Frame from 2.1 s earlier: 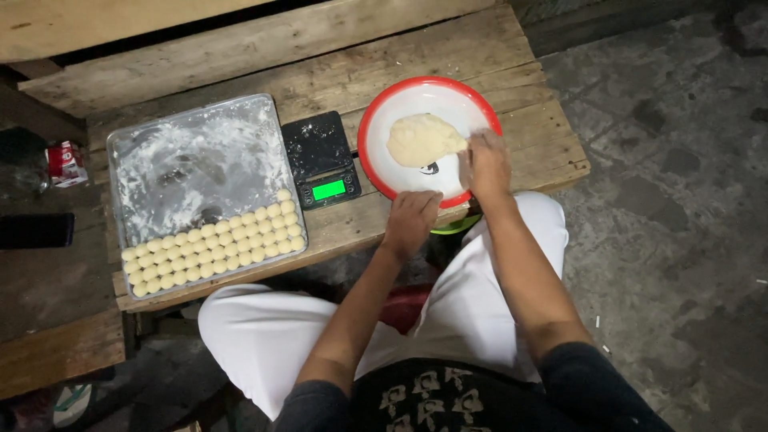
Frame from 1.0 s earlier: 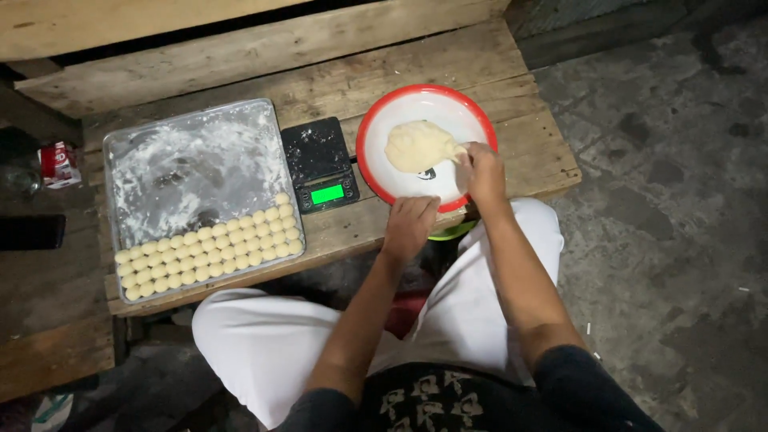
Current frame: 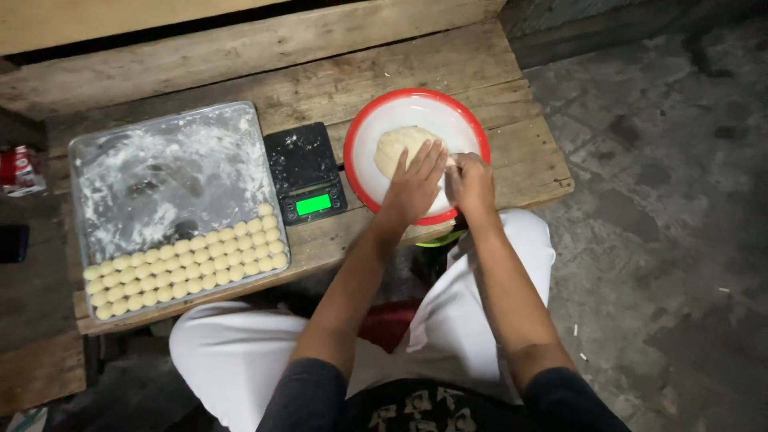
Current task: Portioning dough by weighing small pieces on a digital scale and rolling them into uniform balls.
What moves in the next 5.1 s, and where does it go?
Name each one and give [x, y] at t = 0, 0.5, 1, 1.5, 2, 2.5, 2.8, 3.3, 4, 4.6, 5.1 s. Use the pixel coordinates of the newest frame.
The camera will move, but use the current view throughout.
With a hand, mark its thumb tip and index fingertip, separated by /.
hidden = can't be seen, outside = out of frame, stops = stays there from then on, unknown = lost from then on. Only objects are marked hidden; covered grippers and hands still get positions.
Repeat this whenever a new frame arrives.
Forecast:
small dough piece: hidden hidden [501, 158] [417, 166] [312, 161] [294, 156] [294, 156] [294, 156] [293, 146] hidden hidden
left hand: [437, 185]/[446, 150] [436, 171]/[449, 144] [435, 174]/[449, 145] [413, 162]/[416, 163] [316, 167]/[300, 154] [308, 179]/[299, 177] [370, 273]/[363, 285] [375, 285]/[378, 274] [308, 160]/[298, 154] [375, 269]/[390, 248] [357, 331]/[389, 281]
right hand: [451, 166]/[454, 167] [450, 167]/[456, 161] [499, 165]/[500, 152] [435, 165]/[445, 129] [431, 163]/[471, 124] [437, 165]/[467, 128] [437, 176]/[456, 146] [450, 164]/[456, 147] [435, 154]/[460, 129] [383, 331]/[375, 268] [385, 378]/[385, 279]

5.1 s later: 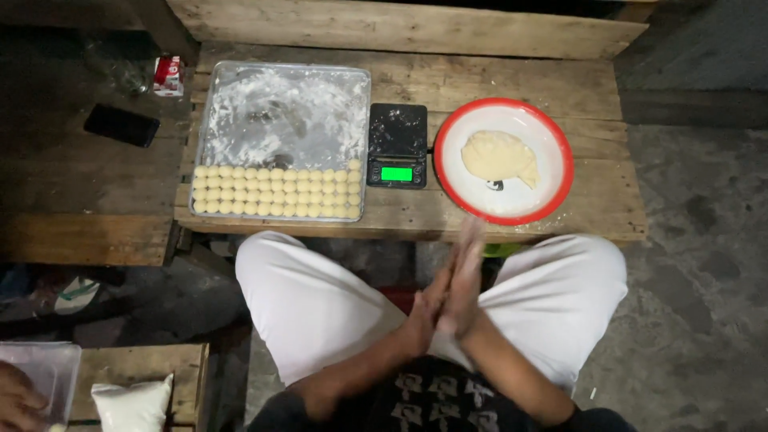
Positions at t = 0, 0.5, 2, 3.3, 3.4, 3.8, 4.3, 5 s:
left hand: [416, 291]/[454, 263] [382, 263]/[442, 223] [389, 267]/[433, 233] [384, 248]/[417, 219] [404, 295]/[414, 237] [389, 244]/[393, 241] [317, 159]/[324, 164] [339, 165]/[344, 161]
right hand: [446, 326]/[474, 240] [422, 385]/[420, 280] [420, 364]/[436, 273] [410, 324]/[419, 242] [409, 325]/[413, 243] [440, 277]/[474, 206] [550, 249]/[587, 208] [535, 233]/[555, 198]

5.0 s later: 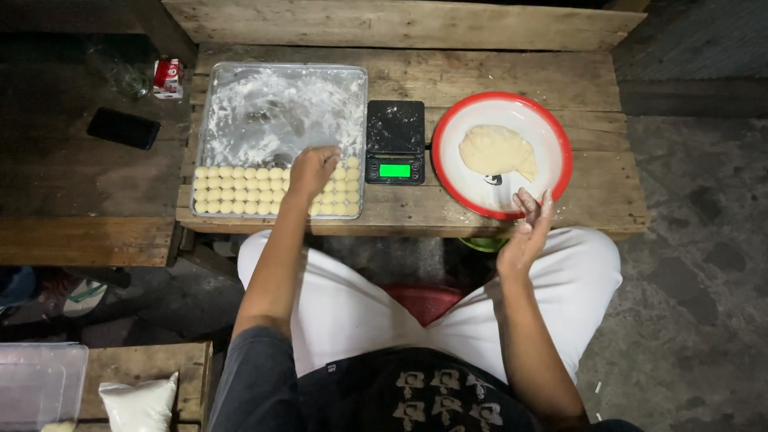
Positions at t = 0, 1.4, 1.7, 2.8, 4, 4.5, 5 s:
small dough piece: hidden hidden hidden hidden [543, 189] [565, 164] [514, 172]
left hand: [336, 160]/[340, 156] [511, 224]/[500, 213] [510, 227]/[498, 217] [519, 182]/[537, 153] [518, 188]/[537, 159] [528, 161]/[525, 136] [511, 162]/[512, 163]
right hand: [530, 225]/[551, 190] [533, 175]/[531, 166] [526, 176]/[539, 158] [534, 174]/[541, 159] [540, 192]/[541, 188] [577, 180]/[577, 163] [518, 175]/[520, 161]

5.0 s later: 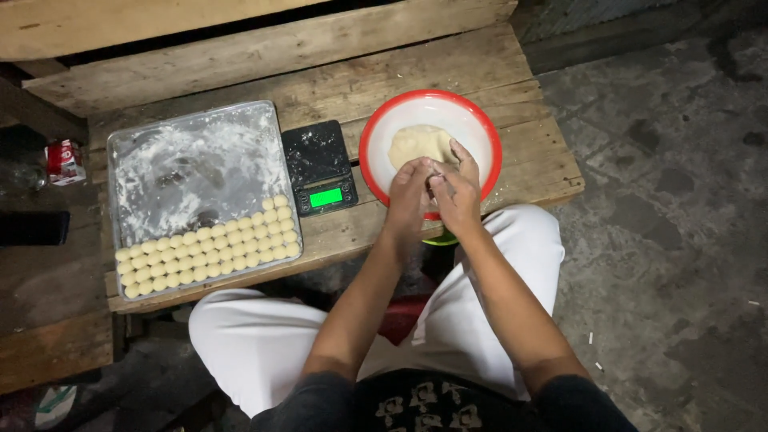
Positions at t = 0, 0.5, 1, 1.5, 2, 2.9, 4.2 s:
small dough piece: [432, 172] [341, 159] [328, 160] [315, 161] [315, 161] [320, 159] hidden
left hand: [428, 161]/[430, 160] [340, 162]/[333, 147] [324, 156]/[314, 140] [381, 262]/[380, 270] [389, 270]/[391, 269] [322, 166]/[311, 156] [355, 261]/[358, 269]
right hand: [434, 176]/[432, 161] [472, 159]/[512, 135] [469, 156]/[501, 132] [459, 182]/[462, 152] [462, 166]/[466, 158] [454, 155]/[458, 155] [444, 142]/[444, 142]

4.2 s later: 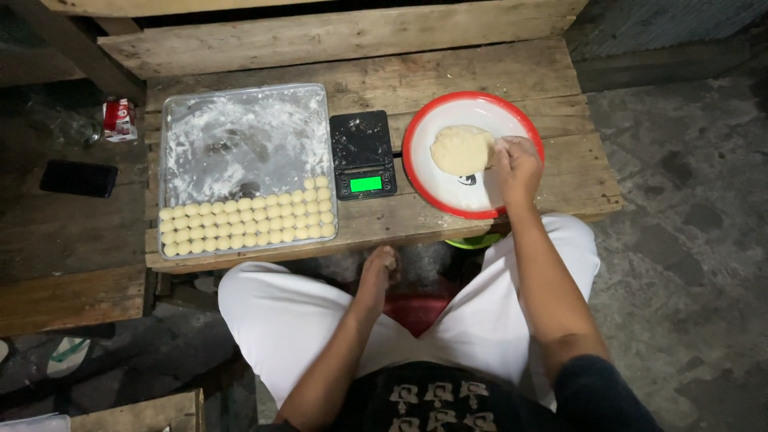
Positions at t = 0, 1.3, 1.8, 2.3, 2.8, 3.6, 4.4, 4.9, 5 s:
left hand: [394, 254]/[395, 262] [392, 341]/[401, 264] [390, 325]/[429, 275] [374, 325]/[417, 263] [443, 336]/[451, 298] [408, 313]/[444, 285] [385, 311]/[427, 261] [432, 316]/[453, 282] [413, 314]/[451, 280]
right hand: [496, 149]/[496, 149] [419, 370]/[403, 329] [416, 368]/[428, 291] outside/[409, 360] [450, 422]/[448, 331] [423, 350]/[440, 294] [418, 426]/[421, 335] [428, 349]/[443, 298] [431, 346]/[454, 285]

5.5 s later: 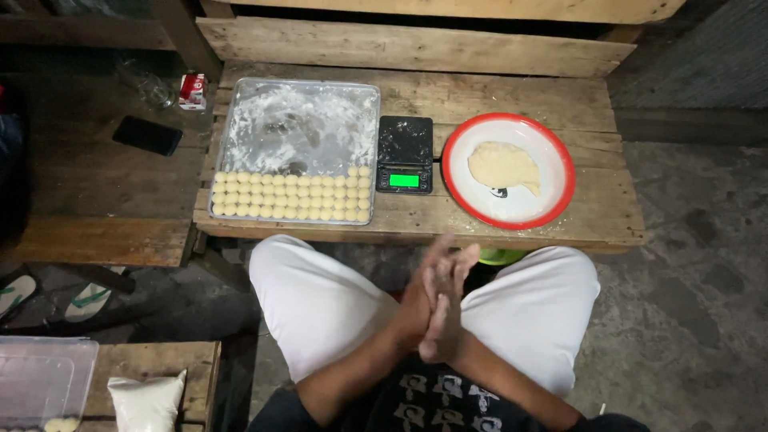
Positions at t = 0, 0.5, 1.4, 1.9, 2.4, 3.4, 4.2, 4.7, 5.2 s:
left hand: [457, 274]/[469, 250] [396, 246]/[400, 244] [340, 168]/[338, 166] [343, 175]/[345, 160] [364, 196]/[347, 170] [506, 245]/[514, 217] [512, 240]/[506, 213] stops
right hand: [432, 335]/[456, 282] [455, 266]/[497, 216] [485, 250]/[509, 221] [485, 250]/[508, 221] [487, 251]/[510, 223] [535, 198]/[542, 192] [532, 198]/[536, 193] [526, 196]/[529, 195] [522, 197]/[530, 188]

